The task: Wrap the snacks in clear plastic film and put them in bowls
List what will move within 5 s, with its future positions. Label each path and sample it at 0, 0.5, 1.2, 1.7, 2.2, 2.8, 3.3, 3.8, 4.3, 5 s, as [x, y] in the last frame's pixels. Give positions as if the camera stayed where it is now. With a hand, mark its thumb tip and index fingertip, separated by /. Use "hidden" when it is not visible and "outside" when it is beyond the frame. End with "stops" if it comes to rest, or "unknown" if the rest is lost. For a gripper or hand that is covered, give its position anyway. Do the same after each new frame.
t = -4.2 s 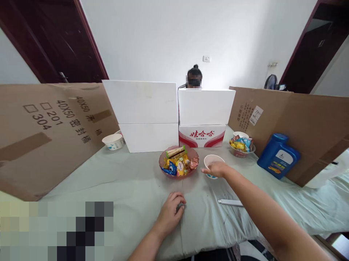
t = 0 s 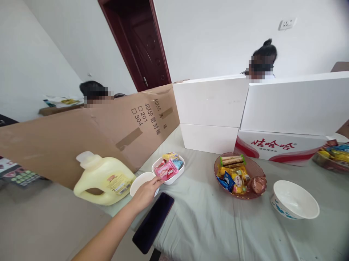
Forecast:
white square plastic dish: [168, 169] [172, 169] [191, 178] [192, 180] [189, 170] [191, 158] [201, 159] [207, 168] [159, 153] [163, 162]
pink snack packet: [165, 170] [172, 167] [196, 178] [191, 179] [180, 180] [180, 188] [185, 187] [186, 202] [186, 202] [214, 196]
light blue snack packet: [177, 164] [179, 164] [201, 169] [200, 168] hidden hidden hidden hidden [190, 174] [190, 174]
bunch of yellow, red and brown snack packets: [170, 157] [170, 157] [190, 166] [189, 166] [183, 159] [177, 172] [178, 171] [178, 179] stops
left hand: [153, 188]/[166, 182] [175, 173]/[169, 154] [202, 178]/[192, 164] [196, 177]/[187, 163] [183, 173]/[179, 158] [188, 177]/[175, 165] [192, 183]/[177, 167] [199, 187]/[197, 174] [159, 160]/[156, 160] [205, 197]/[207, 184]

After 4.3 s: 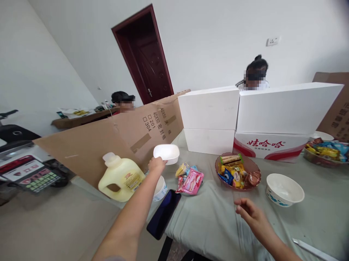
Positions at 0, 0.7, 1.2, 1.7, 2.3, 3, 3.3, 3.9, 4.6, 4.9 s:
white square plastic dish: [166, 154] [168, 161] stops
pink snack packet: [192, 183] [215, 183] [253, 223] [251, 226] [248, 227] [248, 225] [248, 225] [246, 224] [248, 226] [251, 226]
white utility knife: [316, 252] [317, 250] [287, 231] [298, 241] [331, 253] stops
clear plastic film sheet: hidden hidden [248, 224] [248, 226] [246, 226] [248, 224] [248, 226] [244, 222] [249, 240] [246, 241]
left hand: [167, 160]/[164, 160] [208, 189]/[209, 178] [246, 250]/[254, 242] [237, 228]/[236, 213] [229, 217]/[228, 220] [228, 222]/[229, 210] [223, 214]/[225, 217] [231, 224]/[235, 220] [235, 235]/[242, 215] [253, 245]/[254, 213]
right hand: [236, 204]/[235, 203] outside/[311, 249] [288, 241]/[278, 229] [300, 245]/[291, 239] [266, 229]/[263, 231] [268, 241]/[266, 225] [277, 232]/[274, 229] [261, 236]/[253, 225] [276, 235]/[271, 215] [269, 228]/[260, 219]

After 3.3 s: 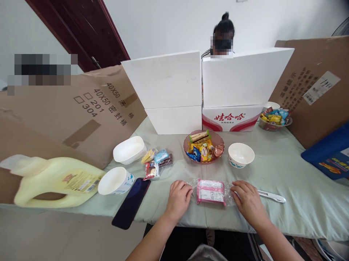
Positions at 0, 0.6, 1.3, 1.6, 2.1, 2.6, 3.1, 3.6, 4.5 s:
pink snack packet: [211, 192] [210, 191] [213, 191] [216, 191] [207, 176] [201, 146] [205, 141] stops
clear plastic film sheet: [212, 193] [208, 190] [211, 203] [210, 204] [211, 199] [206, 198] [213, 201] [209, 196] [208, 193]
left hand: [190, 189]/[193, 191] [196, 196]/[200, 192] [201, 203]/[206, 185] [215, 206]/[217, 181] [203, 184]/[206, 172] [203, 143]/[203, 136] [213, 199]/[215, 185] [182, 222]/[187, 207] [179, 191]/[179, 192]
right hand: [233, 191]/[231, 189] [221, 197]/[216, 190] [232, 193]/[230, 179] [228, 189]/[222, 183] [226, 189]/[222, 187] [226, 189]/[222, 188] [226, 192]/[222, 188] [239, 225]/[234, 206] [243, 208]/[240, 199]

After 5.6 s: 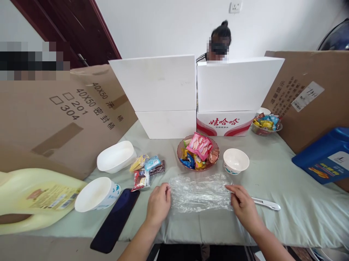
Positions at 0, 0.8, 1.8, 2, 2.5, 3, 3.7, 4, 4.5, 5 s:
clear plastic film sheet: [200, 194] [203, 203] [201, 202] [202, 205] [205, 205] [206, 204] [205, 201] [206, 202] [216, 216] [213, 206]
left hand: [168, 189]/[170, 189] [170, 191]/[173, 185] [211, 223]/[212, 196] [187, 207]/[184, 185] [167, 215]/[175, 217] [173, 194]/[177, 191] [205, 218]/[202, 193] [187, 202]/[185, 186] outside/[226, 247] [214, 254]/[221, 229]
right hand: [233, 194]/[225, 188] [232, 208]/[228, 205] [212, 224]/[212, 198] [217, 226]/[217, 198] [238, 240]/[233, 237] [239, 210]/[237, 208] [208, 227]/[207, 200] [228, 236]/[227, 206] [243, 243]/[236, 246] [211, 188]/[208, 183]

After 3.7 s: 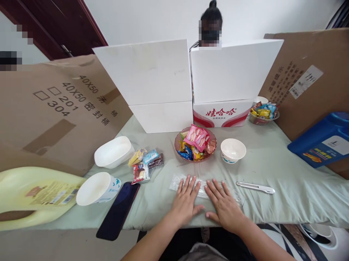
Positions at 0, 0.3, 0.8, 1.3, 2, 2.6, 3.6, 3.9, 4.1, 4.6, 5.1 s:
clear plastic film sheet: [203, 189] [205, 191] [214, 202] [211, 193] [211, 196] [213, 192] [213, 193] [212, 192] [211, 192] hidden hidden
left hand: [204, 205]/[200, 182] [187, 191]/[184, 176] [216, 241]/[224, 228] [213, 235]/[219, 213] [210, 197]/[210, 195] [210, 198]/[213, 195] [210, 196]/[210, 194] [209, 198]/[211, 188] [209, 199]/[211, 184] [207, 196]/[210, 188] [201, 194]/[203, 186]
right hand: [207, 212]/[206, 188] [225, 219]/[225, 193] [239, 224]/[233, 227] [209, 177]/[207, 173] [209, 176]/[208, 175] [224, 226]/[210, 213] [216, 185]/[214, 184] [218, 192]/[212, 187] [215, 199]/[209, 196] [223, 151]/[225, 150] [228, 152]/[227, 150]

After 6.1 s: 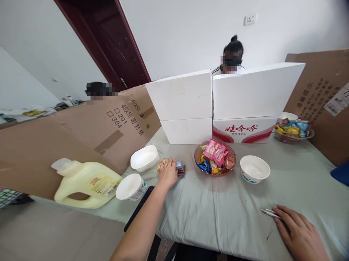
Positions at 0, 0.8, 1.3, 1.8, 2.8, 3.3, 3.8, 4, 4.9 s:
light blue snack packet: [179, 165] [222, 204] [223, 205] [217, 205] [221, 205] [227, 205] [226, 202] [227, 203] [210, 188]
white utility knife: [274, 215] [243, 208] [271, 212] [288, 228] stops
clear plastic film sheet: hidden [222, 203] [222, 204] [201, 203] [221, 219] [224, 220] [222, 220] [222, 221] [219, 218]
left hand: [176, 168]/[178, 160] [216, 204]/[216, 193] [222, 209]/[223, 202] [186, 202]/[186, 199] [218, 229]/[222, 229] [226, 214]/[228, 197] [221, 209]/[226, 195] [222, 210]/[227, 193] [207, 194]/[204, 180]
right hand: [276, 221]/[273, 210] [246, 214]/[241, 206] [270, 213]/[268, 209] [221, 218]/[218, 198] [236, 224]/[236, 230] [239, 208]/[232, 197] [237, 208]/[232, 197] stops

